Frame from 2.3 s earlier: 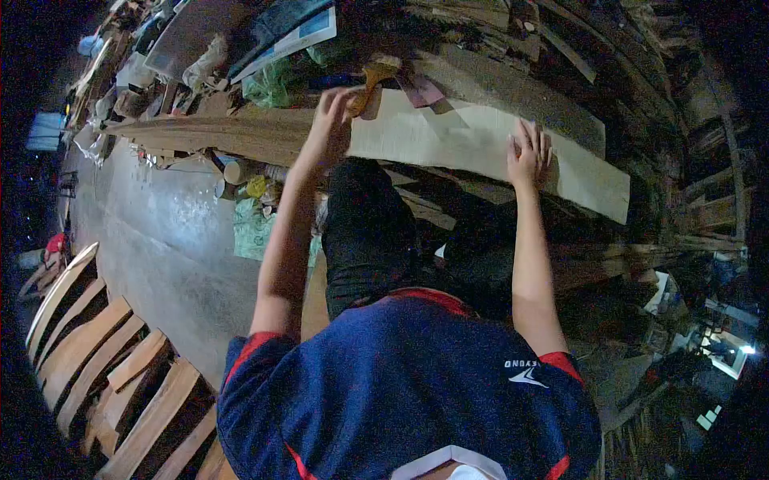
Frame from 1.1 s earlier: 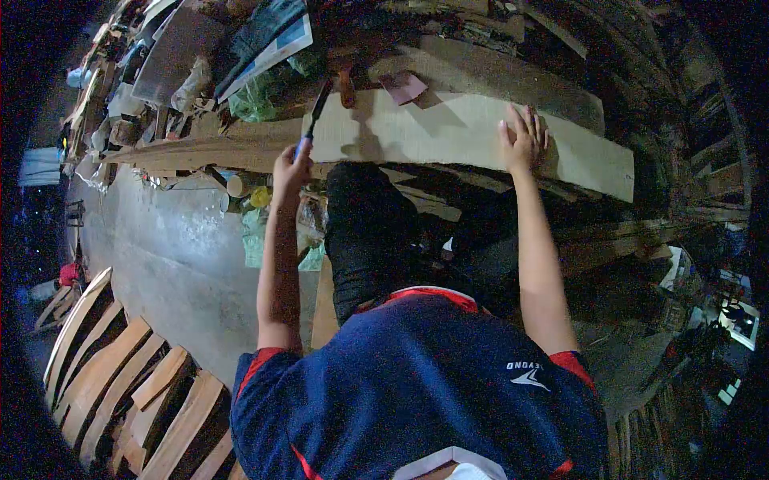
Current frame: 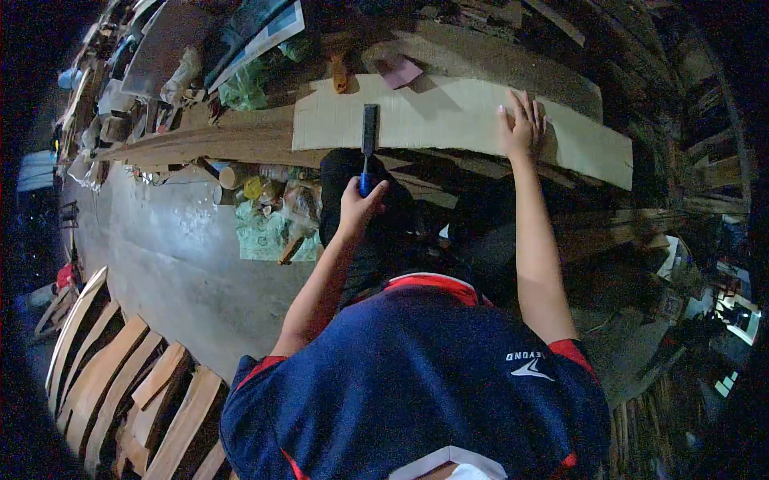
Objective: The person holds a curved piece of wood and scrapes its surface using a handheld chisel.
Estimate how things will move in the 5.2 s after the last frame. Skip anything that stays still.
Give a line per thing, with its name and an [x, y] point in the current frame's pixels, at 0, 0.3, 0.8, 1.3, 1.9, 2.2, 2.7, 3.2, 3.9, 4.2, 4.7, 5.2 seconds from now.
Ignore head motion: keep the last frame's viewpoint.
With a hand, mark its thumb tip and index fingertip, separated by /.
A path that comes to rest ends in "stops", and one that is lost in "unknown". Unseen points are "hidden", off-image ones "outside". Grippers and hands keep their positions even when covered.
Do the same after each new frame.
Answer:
blue-handled chisel: [368, 150] [368, 148] [369, 142] [376, 146] [379, 146] [379, 147] [380, 144] [380, 144] [380, 146] [380, 147] [380, 145] [408, 170]
left hand: [385, 181]/[375, 186] [368, 173]/[368, 186] [368, 170]/[369, 186] [373, 167]/[366, 180] [380, 163]/[373, 176] stops

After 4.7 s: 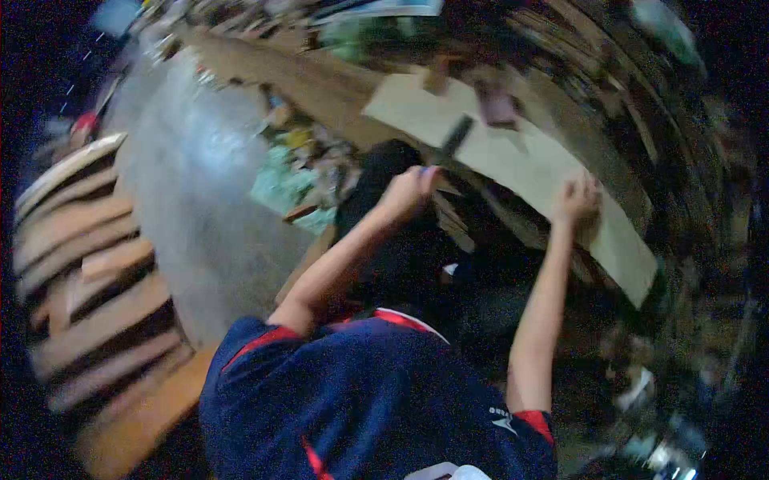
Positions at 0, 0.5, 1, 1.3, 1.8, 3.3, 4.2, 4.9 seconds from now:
blue-handled chisel: [443, 154] [461, 187] [475, 183] [473, 183] [486, 177] [494, 189] [502, 192] [510, 192]
left hand: [436, 168]/[426, 177] [441, 211]/[437, 195] [456, 205]/[467, 185] [454, 203]/[467, 184] [466, 197]/[479, 179] [475, 207]/[487, 190] [480, 216]/[496, 194] [485, 214]/[503, 191]

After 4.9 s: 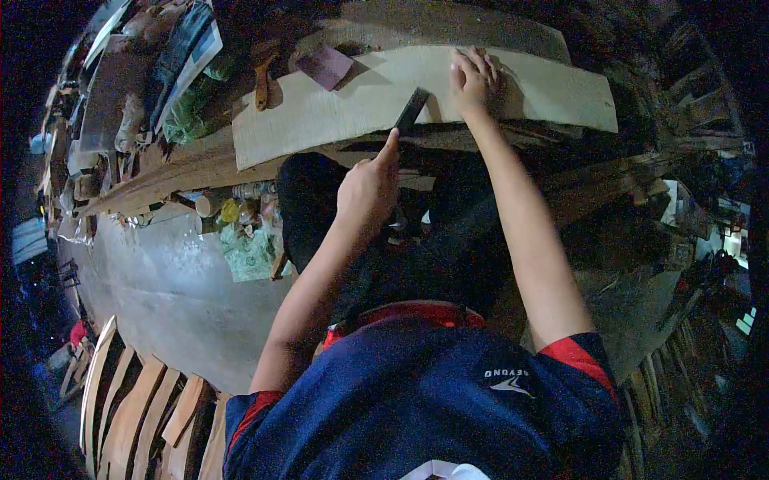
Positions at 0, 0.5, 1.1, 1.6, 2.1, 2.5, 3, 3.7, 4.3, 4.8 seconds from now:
blue-handled chisel: [400, 131] [400, 130] [405, 120] [375, 158] [366, 167] [372, 158] [389, 131] [389, 130] [392, 116] [399, 131]
left hand: [393, 167]/[394, 135] [394, 162]/[395, 133] [398, 155]/[398, 127] [369, 193]/[369, 166] [365, 199]/[363, 174] [368, 190]/[364, 160] [384, 168]/[383, 133] [383, 166]/[384, 133] [387, 150]/[387, 119] [408, 183]/[411, 162]
right hand: [451, 64]/[453, 49] [453, 64]/[455, 49] [452, 63]/[450, 49] [452, 64]/[455, 47] [455, 70]/[457, 51] [438, 69]/[448, 50] [438, 64]/[435, 46] unknown

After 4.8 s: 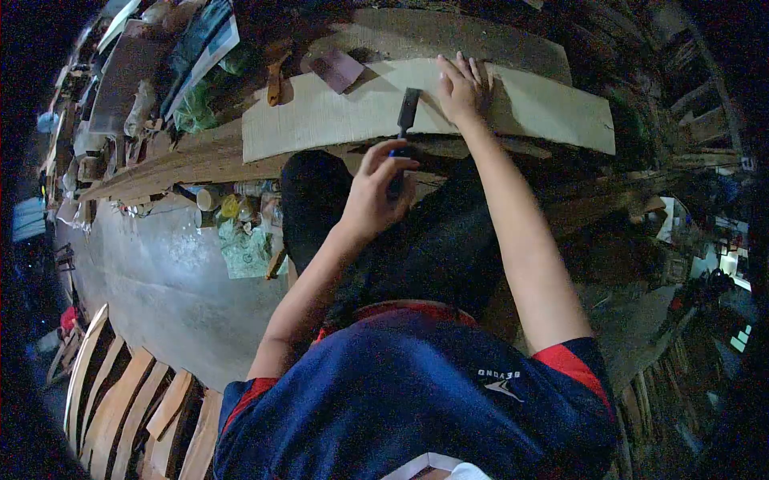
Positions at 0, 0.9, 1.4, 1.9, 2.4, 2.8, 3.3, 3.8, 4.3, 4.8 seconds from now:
blue-handled chisel: [402, 132] [404, 96] [407, 94] [406, 95] [410, 100] [414, 100] [415, 100] [415, 100] [417, 92] [417, 92]
left hand: [408, 181]/[412, 162] [405, 130]/[398, 105] [409, 122]/[404, 101] [410, 124]/[405, 103] [414, 136]/[406, 108] [419, 139]/[410, 106] [416, 140]/[412, 101] [419, 132]/[415, 102] stops

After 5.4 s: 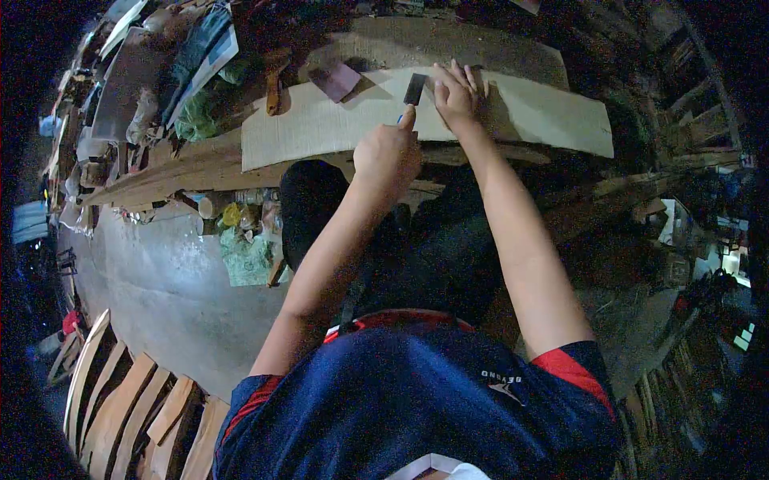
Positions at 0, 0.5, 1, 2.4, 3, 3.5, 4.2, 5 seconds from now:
blue-handled chisel: [408, 106] [410, 102] [411, 99] [386, 147] [388, 147] [387, 147] [388, 151] [453, 165]
left hand: [408, 137]/[409, 110] [409, 135]/[409, 110] [413, 134]/[411, 106] [386, 192]/[384, 154] [391, 191]/[387, 156] [391, 188]/[387, 155] [392, 192]/[374, 190] [442, 228]/[432, 197]
right hand: [437, 80]/[436, 63] [437, 81]/[436, 64] [436, 83]/[435, 66] [424, 372]/[407, 338] [390, 434]/[348, 395] [515, 443]/[405, 430] [592, 414]/[406, 438] [435, 189]/[429, 193]

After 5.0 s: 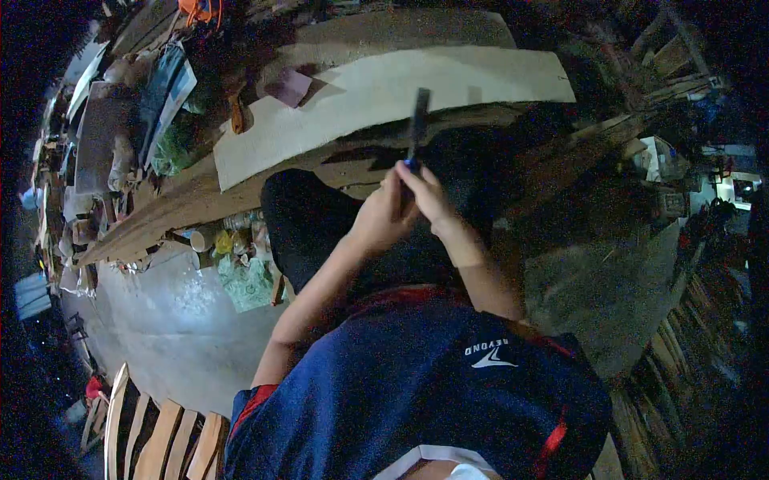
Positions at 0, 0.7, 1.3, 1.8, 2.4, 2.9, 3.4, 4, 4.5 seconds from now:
blue-handled chisel: [415, 139] [460, 146] [455, 124] [451, 122] [454, 125] [449, 123] [453, 133] [452, 131] [443, 113]
left hand: [416, 201]/[401, 174] [363, 87]/[363, 62] [363, 89]/[366, 62] [360, 90]/[365, 64] [363, 86]/[364, 60] [372, 72]/[359, 48] [359, 78]/[365, 54] [371, 80]/[365, 54] [353, 79]/[362, 57]
right hand: [402, 166]/[399, 172] [462, 159]/[465, 174] [460, 132]/[462, 150] [453, 129]/[458, 149] [459, 132]/[466, 157] [455, 130]/[463, 154] [457, 140]/[466, 165] [456, 139]/[465, 167] [448, 119]/[456, 149]

